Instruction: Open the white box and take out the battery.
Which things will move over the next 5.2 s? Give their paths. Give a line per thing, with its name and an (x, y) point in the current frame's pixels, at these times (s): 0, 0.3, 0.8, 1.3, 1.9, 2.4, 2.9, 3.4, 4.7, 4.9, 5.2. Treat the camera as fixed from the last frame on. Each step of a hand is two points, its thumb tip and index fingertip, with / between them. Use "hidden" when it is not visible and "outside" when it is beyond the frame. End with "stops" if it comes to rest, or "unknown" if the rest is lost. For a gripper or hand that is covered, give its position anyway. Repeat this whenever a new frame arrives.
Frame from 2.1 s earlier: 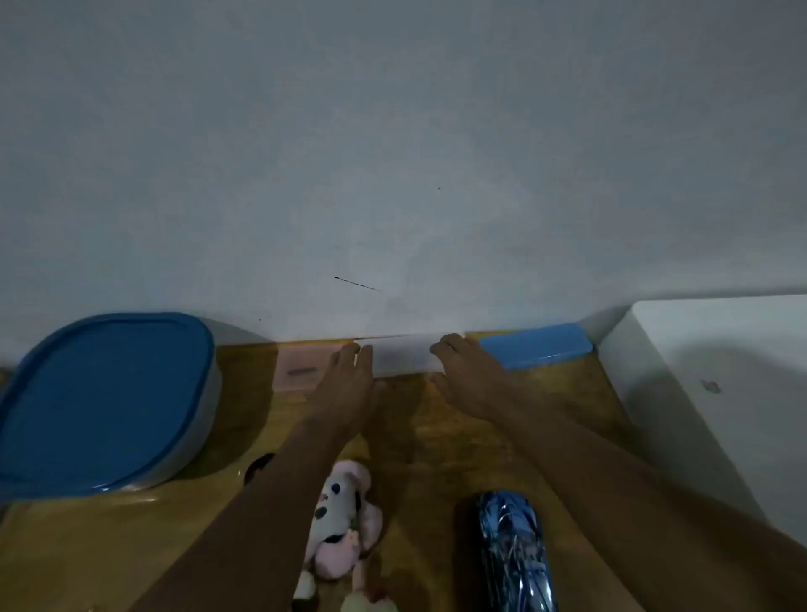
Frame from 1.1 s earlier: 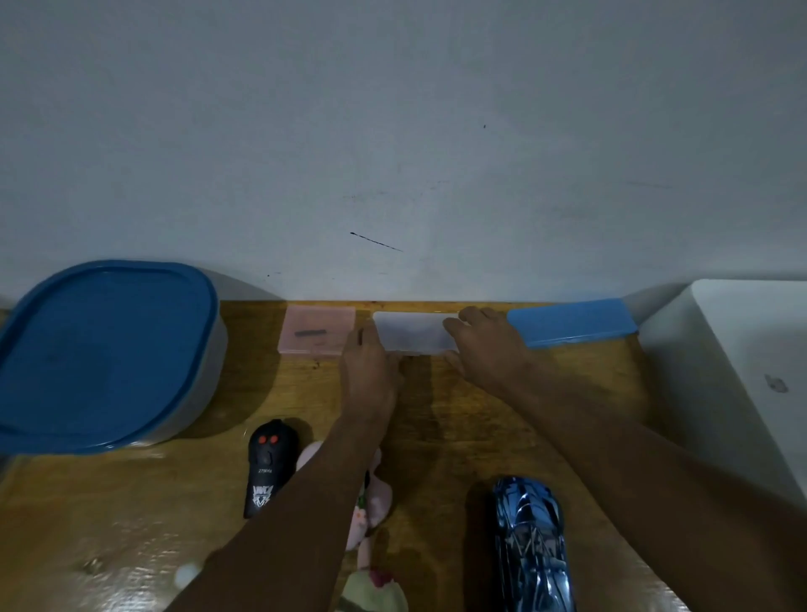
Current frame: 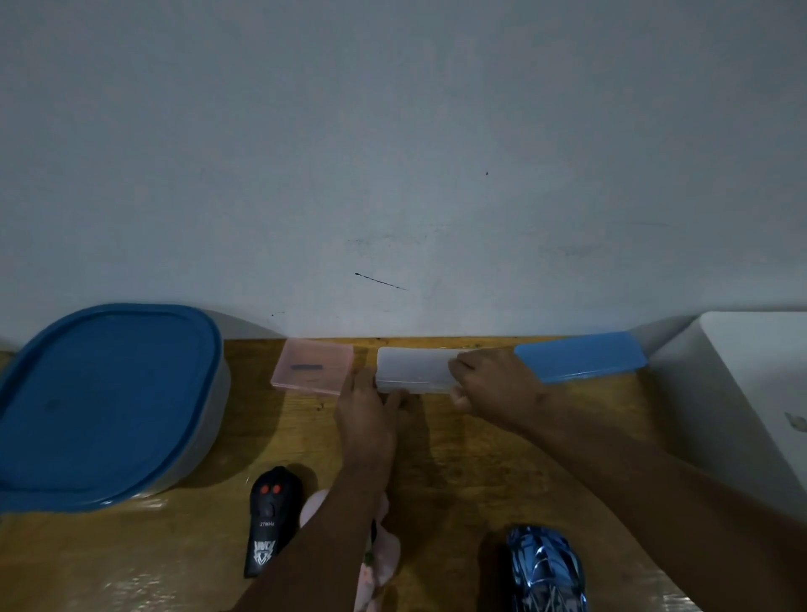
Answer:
white plastic box: (429, 370) (432, 372) (436, 364) (436, 362) (436, 359) (442, 364) stops
bunch of three blue batteries: hidden (420, 370) (420, 370) (420, 370) (417, 374) (424, 383) (417, 387) (413, 389) hidden hidden hidden
right hand: (466, 402)/(470, 382) (459, 371)/(460, 356) (467, 334)/(467, 322) (454, 369)/(448, 354) (427, 372)/(418, 358) (437, 379)/(441, 376) (428, 385)/(433, 383) (424, 380)/(431, 386) (409, 456)/(419, 450) (408, 454)/(416, 445) (416, 438)/(420, 426)

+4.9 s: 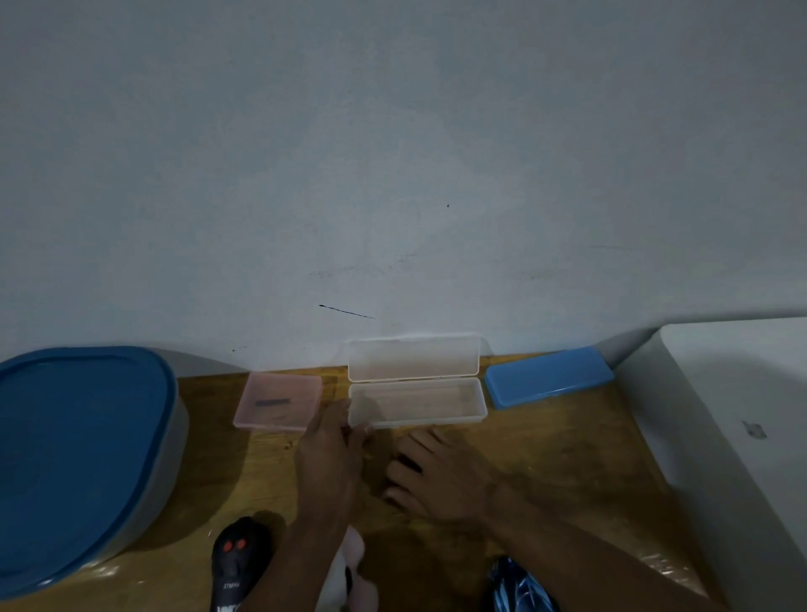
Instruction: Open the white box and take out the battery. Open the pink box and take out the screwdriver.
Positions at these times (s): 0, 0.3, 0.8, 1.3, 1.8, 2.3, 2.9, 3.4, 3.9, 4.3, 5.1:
left hand: (366, 423)/(360, 403) (364, 422)/(358, 403) (363, 419)/(362, 406) (373, 415)/(365, 404) (365, 409)/(350, 389) (369, 419)/(359, 395) (242, 479)/(240, 445) unknown
right hand: (383, 489)/(393, 478) (391, 472)/(395, 457) (467, 358)/(485, 341) (478, 414)/(475, 391) (471, 406)/(472, 412) (479, 422)/(472, 391) (324, 457)/(327, 426) (292, 437)/(296, 412) (287, 442)/(298, 409) (279, 429)/(304, 408) (292, 418)/(304, 410)

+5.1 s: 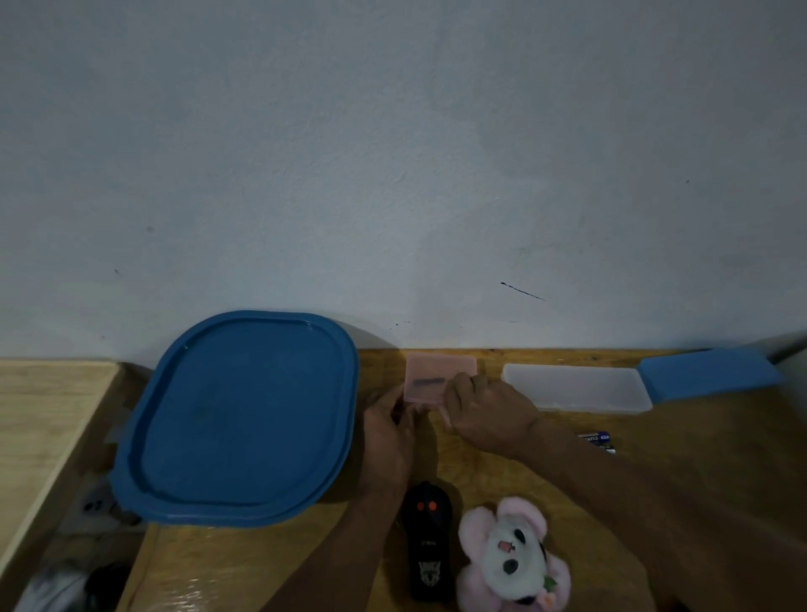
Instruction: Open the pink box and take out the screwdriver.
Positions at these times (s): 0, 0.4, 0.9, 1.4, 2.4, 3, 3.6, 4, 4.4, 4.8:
small black screwdriver: (431, 381) (431, 381) (431, 381) (431, 381) (431, 381) (431, 381) (424, 372) (427, 385) (450, 374) (566, 410)
left hand: (415, 402)/(424, 382) (414, 400)/(425, 386) (409, 403)/(421, 408) (420, 389)/(423, 394) (424, 397)/(429, 395) (425, 399)/(427, 398) (419, 393)/(425, 385) (420, 393)/(425, 387) (411, 408)/(412, 397) (539, 443)/(512, 390)
right hand: (450, 397)/(463, 389) (445, 400)/(461, 395) (445, 393)/(461, 391) (450, 357)/(466, 370) (471, 329)/(475, 333) (477, 336)/(487, 339) (425, 399)/(437, 372) (437, 390)/(435, 375) (459, 372)/(452, 361) (585, 417)/(571, 400)

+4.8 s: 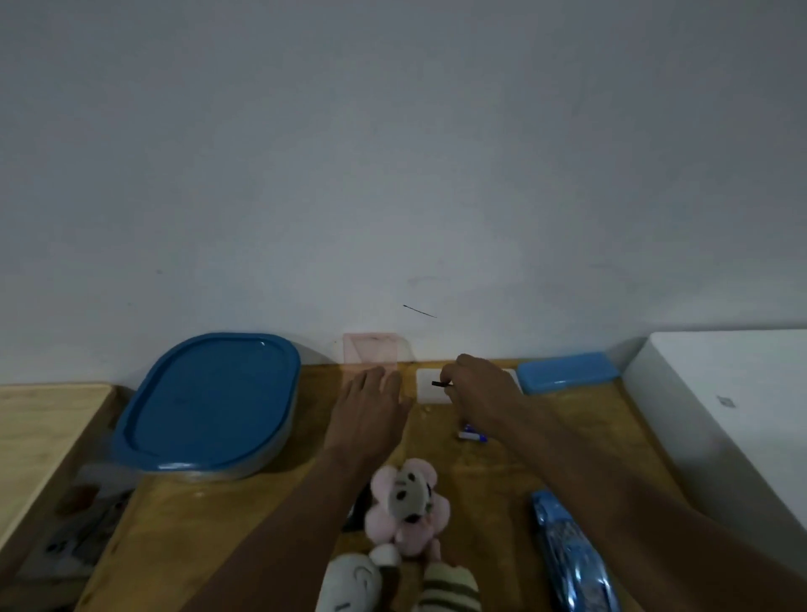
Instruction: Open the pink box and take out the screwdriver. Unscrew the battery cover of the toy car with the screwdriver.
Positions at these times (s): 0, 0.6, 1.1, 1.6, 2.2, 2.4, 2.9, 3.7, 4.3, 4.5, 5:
small black screwdriver: (443, 384) (645, 537) (691, 587) (688, 556) (624, 495) (607, 468) (625, 452) (682, 451) (655, 455) (650, 453) (646, 457)
blue toy car: (572, 555) (607, 570) (587, 533) (598, 561) (564, 567) (544, 544) (570, 549) (635, 527) (608, 523) stops
black battery cover: hidden hidden hidden hidden (568, 559) (547, 537) (572, 541) (634, 519) (609, 516) stops
left hand: (412, 395)/(399, 366) (625, 567)/(584, 514) (632, 570)/(590, 498) (637, 583)/(561, 496) (581, 549)/(575, 526) (538, 529)/(559, 521) (564, 536)/(541, 478) (650, 569)/(605, 452) (628, 564)/(562, 442) (626, 557)/(565, 437) (626, 565)/(561, 439)
right hand: (450, 384)/(444, 376) (648, 532)/(653, 546) (699, 587)/(693, 597) (692, 555)/(683, 558) (625, 494)/(622, 504) (609, 473)/(599, 463) (624, 459)/(619, 453) (674, 447)/(679, 428) (654, 446)/(662, 432) (646, 447)/(654, 432) (642, 451)/(650, 435)

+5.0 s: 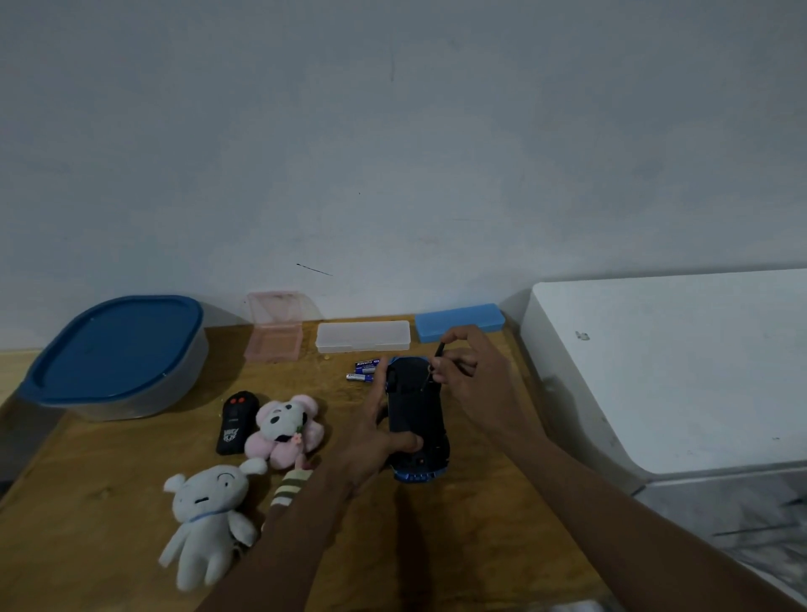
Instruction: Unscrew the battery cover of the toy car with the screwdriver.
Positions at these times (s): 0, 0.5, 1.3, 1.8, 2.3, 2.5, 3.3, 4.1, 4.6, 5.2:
small black screwdriver: (436, 360) (440, 357) (432, 360) (431, 362) (428, 362) (432, 367) (537, 477) (567, 533) (556, 520) (556, 520)
blue toy car: (416, 419) (416, 423) (416, 427) (416, 429) (416, 432) (418, 438) (474, 496) (475, 481) (419, 439) (408, 415)
black battery cover: (416, 413) (416, 416) (415, 419) (415, 422) (415, 424) (417, 431) (472, 488) (473, 474) (414, 431) (401, 406)
left hand: (423, 448)/(390, 357) (423, 450)/(388, 360) (423, 457)/(387, 365) (423, 458)/(386, 365) (424, 463)/(388, 369) (423, 467)/(391, 374) (480, 527)/(448, 433) (480, 513)/(447, 421) (427, 469)/(400, 384) (413, 451)/(395, 361)
right hand: (437, 356)/(443, 342) (434, 359)/(435, 348) (423, 363)/(431, 350) (423, 363)/(424, 349) (426, 367)/(420, 345) (432, 370)/(423, 352) (529, 484)/(527, 467) (538, 486)/(540, 467) (429, 416)/(423, 389) (409, 399)/(397, 373)

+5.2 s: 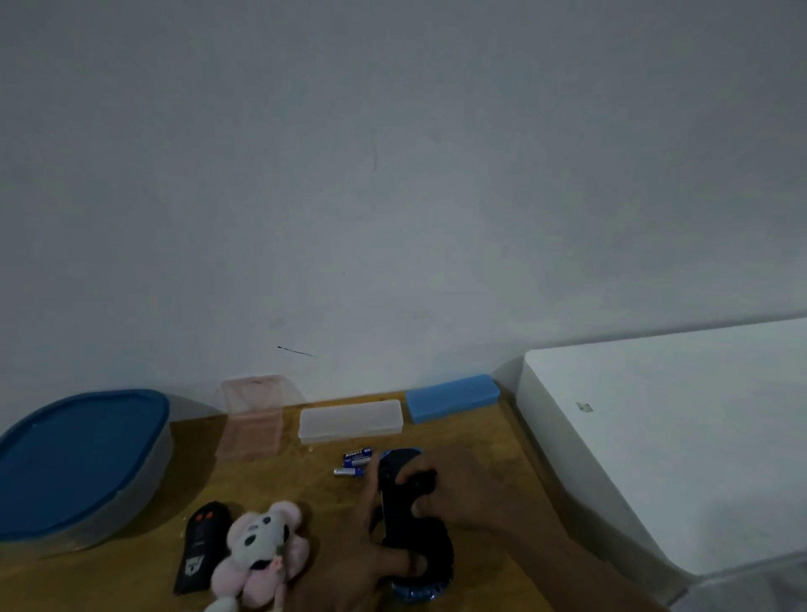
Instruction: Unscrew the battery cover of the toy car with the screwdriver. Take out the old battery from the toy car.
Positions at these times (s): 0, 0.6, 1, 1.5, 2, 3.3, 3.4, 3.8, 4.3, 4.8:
blue toy car: (411, 525) (418, 536) (418, 559) (432, 571) (444, 585) (457, 600) (452, 595) (417, 560) (402, 543) (403, 527)
black battery cover: (402, 514) (410, 516) (411, 538) (433, 538) (517, 591) outside stops
blue and white battery: hidden hidden hidden hidden (439, 561) (450, 576) (447, 568) (411, 537) (399, 521) (396, 502)
left hand: (421, 574)/(392, 456) (437, 587)/(391, 465) (428, 610)/(390, 484) outside/(403, 494) outside/(408, 514) outside/(418, 528) outside/(415, 522) (427, 611)/(389, 491) (411, 589)/(373, 473) (410, 575)/(371, 466)
right hand: (412, 504)/(395, 471) (415, 508)/(403, 480) (416, 520)/(396, 502) (442, 514)/(419, 510) (532, 550)/(510, 564) (518, 575)/(507, 577) (493, 551)/(487, 558) (434, 535)/(436, 549) (425, 528)/(422, 522) (400, 498)/(411, 487)

